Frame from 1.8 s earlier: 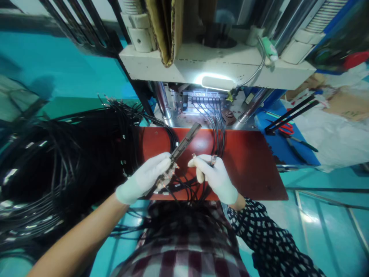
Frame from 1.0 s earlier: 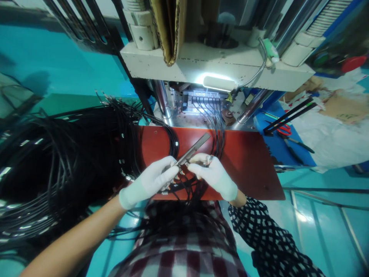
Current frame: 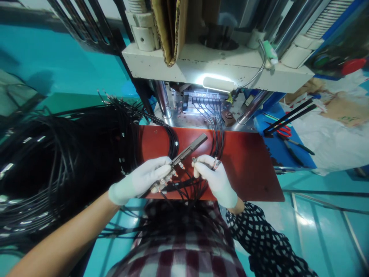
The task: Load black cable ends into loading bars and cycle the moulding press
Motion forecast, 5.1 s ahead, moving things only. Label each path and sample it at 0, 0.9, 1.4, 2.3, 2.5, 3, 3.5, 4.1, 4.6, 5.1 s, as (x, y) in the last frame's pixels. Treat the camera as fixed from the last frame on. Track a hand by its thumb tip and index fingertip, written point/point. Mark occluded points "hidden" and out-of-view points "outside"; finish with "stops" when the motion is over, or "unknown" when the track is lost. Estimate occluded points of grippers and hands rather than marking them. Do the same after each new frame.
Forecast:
right hand: (194, 163)/(193, 169) (200, 163)/(202, 163) (197, 156)/(192, 162) (195, 164)/(199, 166) (206, 171)/(206, 168) (203, 158)/(203, 166) (198, 155)/(201, 165) (200, 157)/(198, 162) (197, 161)/(197, 163) (192, 164)/(192, 164)

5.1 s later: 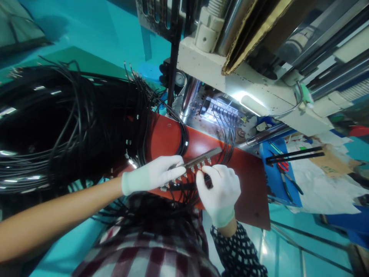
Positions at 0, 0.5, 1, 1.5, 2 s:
bunch of black cables with metal plugs: (186, 194) (182, 195) (176, 196) (171, 197) (165, 201)
right hand: (203, 171)/(202, 171) (195, 172)/(196, 174) (189, 176)/(188, 176) (183, 178)/(184, 182) (173, 184)/(176, 183)

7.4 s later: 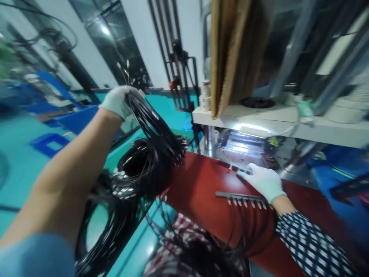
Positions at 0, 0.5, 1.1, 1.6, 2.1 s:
steel loading bar: (235, 168) (233, 167) (230, 166) (247, 173) (240, 173)

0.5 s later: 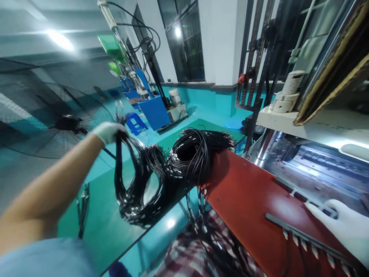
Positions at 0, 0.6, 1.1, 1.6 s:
steel loading bar: (296, 192) (293, 189) (319, 208) (305, 204)

